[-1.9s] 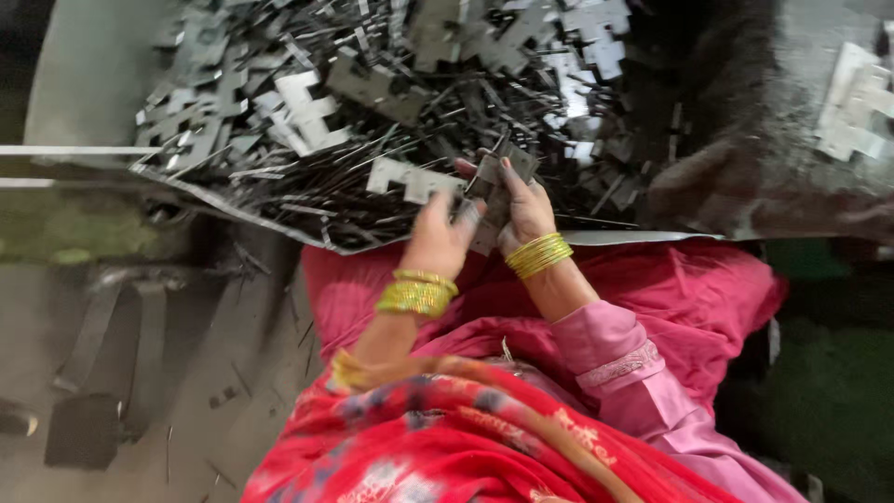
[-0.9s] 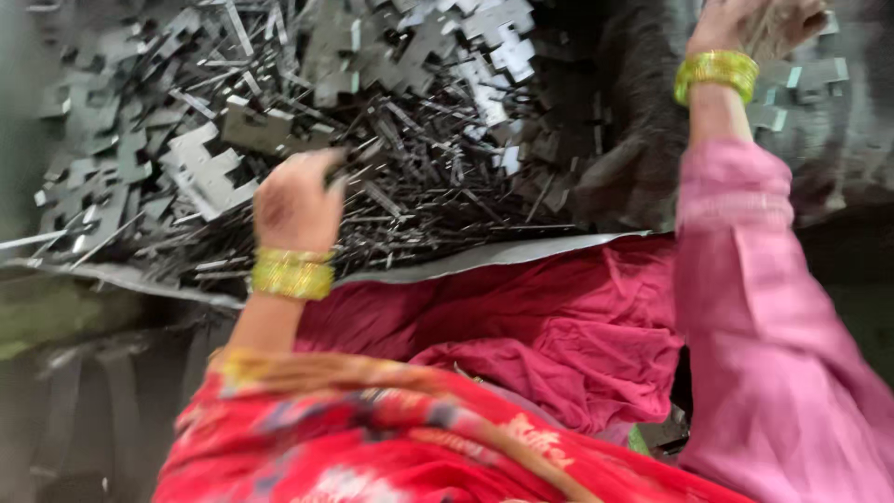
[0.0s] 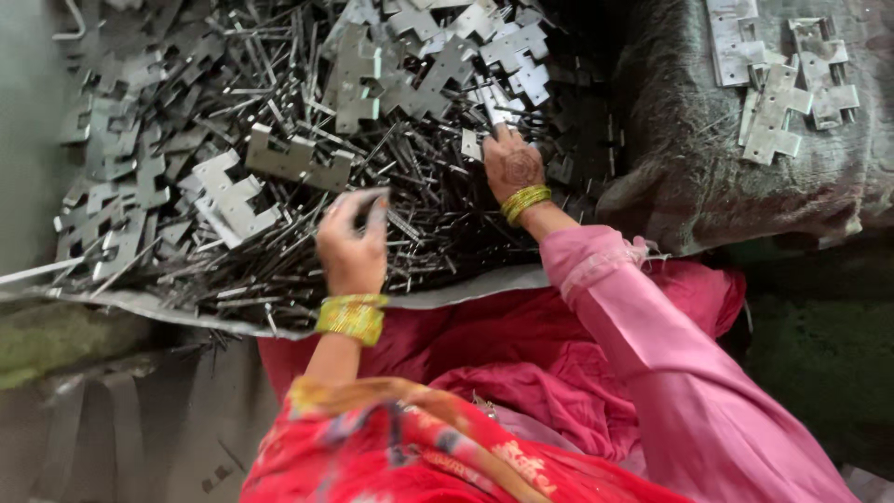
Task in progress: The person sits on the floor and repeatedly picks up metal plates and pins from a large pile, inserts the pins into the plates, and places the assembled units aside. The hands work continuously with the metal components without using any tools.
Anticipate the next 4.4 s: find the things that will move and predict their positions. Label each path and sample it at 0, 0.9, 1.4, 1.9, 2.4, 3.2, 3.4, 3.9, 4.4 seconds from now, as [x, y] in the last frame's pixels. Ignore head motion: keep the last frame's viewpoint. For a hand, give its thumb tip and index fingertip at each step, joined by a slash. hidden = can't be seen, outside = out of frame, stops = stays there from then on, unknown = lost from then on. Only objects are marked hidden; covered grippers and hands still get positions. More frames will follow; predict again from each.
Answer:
notched steel hinge plate: [366, 203] [495, 203] [563, 203] [459, 269] [821, 35] [788, 28] stops
notched steel hinge plate: [482, 142] [539, 180] [562, 192] [473, 249] hidden hidden hidden hidden hidden
dull notched steel hinge plate: [299, 159] [299, 159] [299, 159] [299, 159] [342, 147] [392, 181] [407, 191] [450, 221] [449, 242]
notched steel hinge plate: hidden hidden hidden hidden hidden [528, 99] [547, 101] [534, 213] [497, 227]
left hand: [385, 199]/[383, 191] [521, 84]/[522, 83] [546, 167]/[543, 144] [445, 246]/[448, 227] [364, 157]/[350, 148] [446, 130]/[450, 120] [471, 103]/[472, 96] [422, 221]/[426, 205] [439, 226]/[432, 215]
right hand: [489, 151]/[495, 152] [544, 159]/[546, 163] [587, 150]/[538, 159] [470, 228]/[477, 195] [774, 31]/[829, 23] [552, 98]/[547, 94] [566, 106]/[568, 99] [534, 189]/[522, 187] [514, 189]/[484, 202]

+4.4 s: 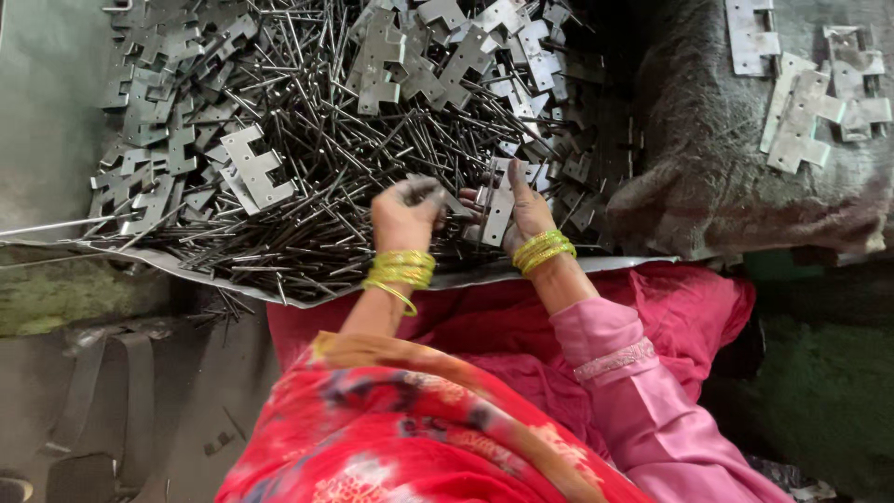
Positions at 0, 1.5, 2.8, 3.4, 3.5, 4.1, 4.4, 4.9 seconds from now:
dull notched steel hinge plate: [444, 200] hidden [817, 21] [817, 21] [817, 21] [817, 21] hidden hidden
bright notched steel hinge plate: [254, 170] hidden outside [405, 206] [379, 215] [773, 142] outside outside
notched steel hinge plate: hidden hidden [554, 164] [443, 184] [420, 189] [747, 146] outside hidden
notched steel hinge plate: hidden hidden hidden [213, 195] [213, 195] [316, 162] [506, 202] [583, 180]
left hand: [439, 189]/[434, 179] [316, 173]/[301, 158] [453, 49]/[453, 51] [418, 214]/[408, 205] [397, 221]/[396, 210] [326, 173]/[318, 146] [464, 182]/[470, 164] [554, 150]/[550, 152]
right hand: [516, 164]/[487, 176] [641, 49]/[703, 2] [557, 128]/[546, 134] [427, 171]/[428, 158] [416, 175]/[428, 136] [744, 174]/[758, 154] outside [677, 142]/[698, 95]

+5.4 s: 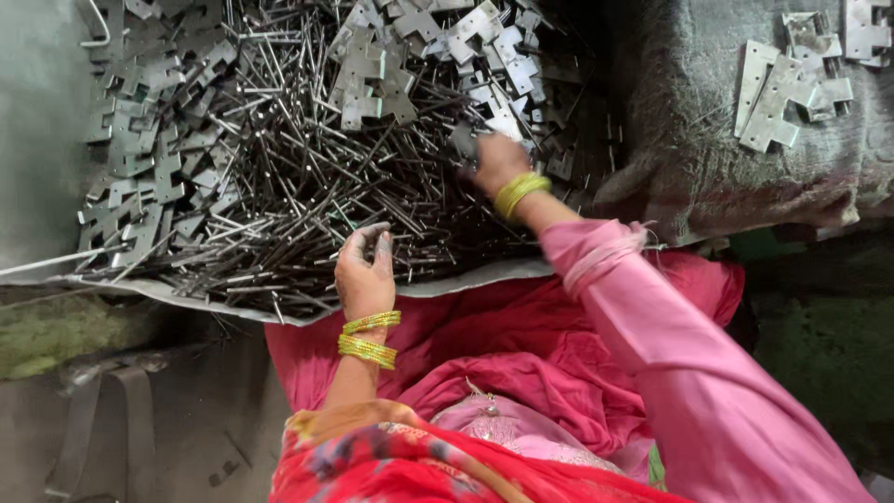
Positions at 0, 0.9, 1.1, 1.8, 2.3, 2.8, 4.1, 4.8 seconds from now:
notched steel hinge plate: [372, 238] [503, 106] [526, 82] [549, 239] [538, 241] [532, 236] [827, 94] hidden
notched steel hinge plate: [475, 140] [626, 216] [573, 221] [548, 220] [532, 238] [526, 231] hidden hidden
left hand: [385, 228]/[383, 223] [538, 96]/[538, 92] [529, 116]/[522, 103] [564, 252]/[551, 181] [540, 306]/[514, 185] [529, 274]/[478, 210] [474, 228]/[465, 201] [472, 271]/[463, 249]
right hand: [478, 155]/[476, 148] [629, 189]/[612, 188] [562, 206]/[551, 195] [546, 211]/[535, 200] [521, 244]/[511, 215] [519, 244]/[513, 204] [714, 63]/[774, 55] [523, 357]/[512, 346]

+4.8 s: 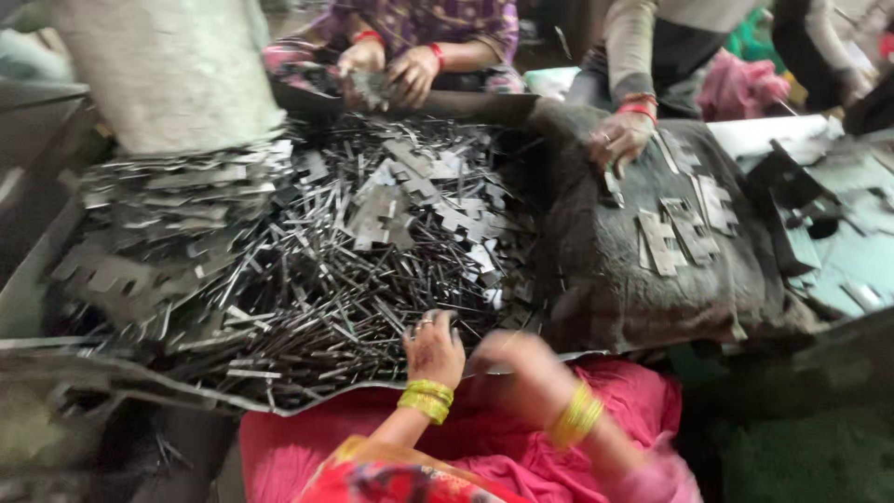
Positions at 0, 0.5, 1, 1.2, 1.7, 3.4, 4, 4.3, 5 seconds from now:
left hand: [456, 331]/[450, 313] [385, 306]/[382, 295] [213, 273]/[210, 231] [223, 251]/[219, 217] [235, 241]/[223, 220] [457, 246]/[453, 251] [495, 263]/[489, 265] [442, 198]/[439, 193] [500, 264]/[501, 259]
right hand: [498, 384]/[490, 374] [467, 445]/[458, 428] [386, 355]/[381, 326] [366, 352]/[370, 326] [360, 350]/[371, 334] [501, 327]/[512, 323] [508, 331]/[516, 334] [503, 331]/[511, 330] [496, 305]/[533, 283]

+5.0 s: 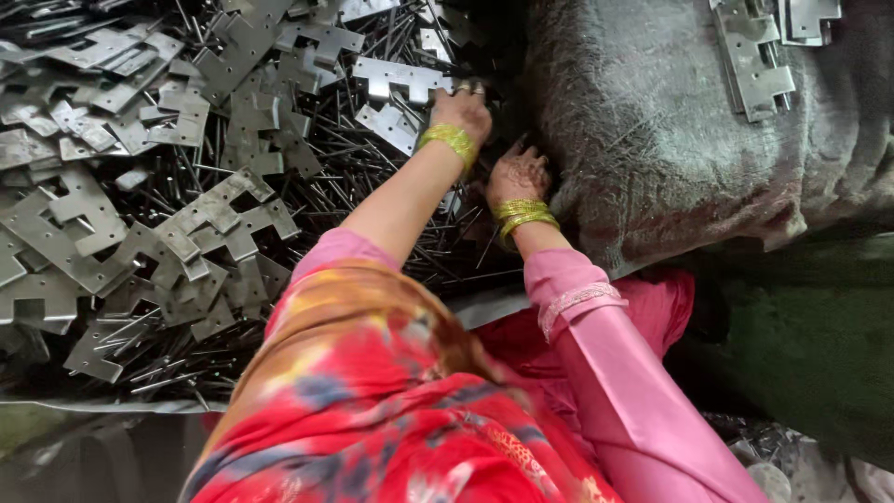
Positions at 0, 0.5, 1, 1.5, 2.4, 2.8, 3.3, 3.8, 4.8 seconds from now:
left hand: [472, 124]/[473, 113] [466, 144]/[471, 130] [427, 156]/[435, 159] [479, 207]/[481, 202] [469, 194]/[463, 200] [463, 184]/[442, 195] [479, 191]/[461, 192] [516, 210]/[500, 205] outside
right hand: [478, 185]/[523, 140] [498, 184]/[516, 162] [507, 137]/[508, 134] [410, 43]/[413, 40] [507, 172]/[508, 171] [473, 142]/[476, 138] [621, 221]/[614, 201] [665, 219]/[628, 206] [590, 158]/[582, 153]

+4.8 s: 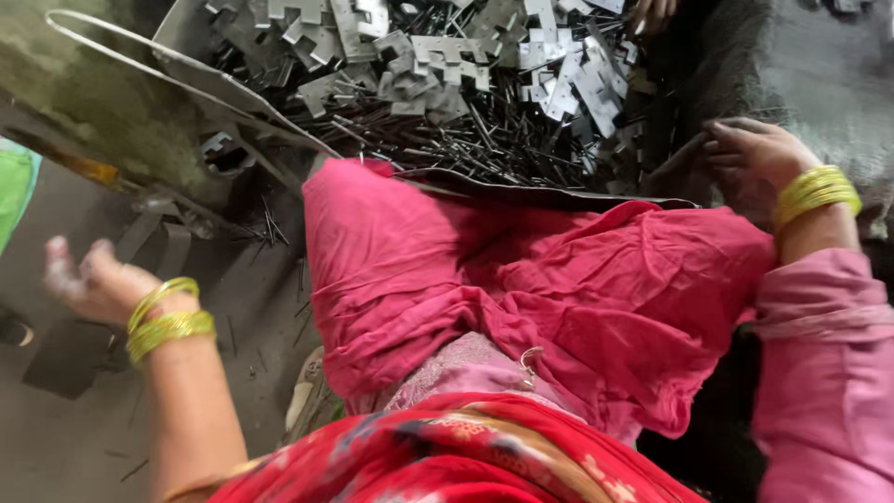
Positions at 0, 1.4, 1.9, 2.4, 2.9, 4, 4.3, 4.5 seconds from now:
notched steel hinge plate: hidden hidden hidden [643, 125] [579, 119] [581, 130] [557, 131] [611, 120]
notched steel hinge plate: hidden hidden [560, 82] [562, 66] [455, 68] [561, 129] [547, 140] [598, 128]
left hand: [104, 244]/[59, 236] [584, 70]/[593, 59] [482, 128]/[482, 117] [580, 89]/[577, 89] [457, 41]/[454, 35] [546, 119]/[540, 115] [530, 124]/[537, 111] [588, 111]/[597, 91]
right hand: [719, 133]/[710, 135] [587, 143]/[596, 96] [551, 141]/[571, 138] [621, 118]/[608, 126] [565, 120]/[570, 120] [586, 98]/[570, 96] [566, 139]/[568, 108] [620, 137]/[611, 116]

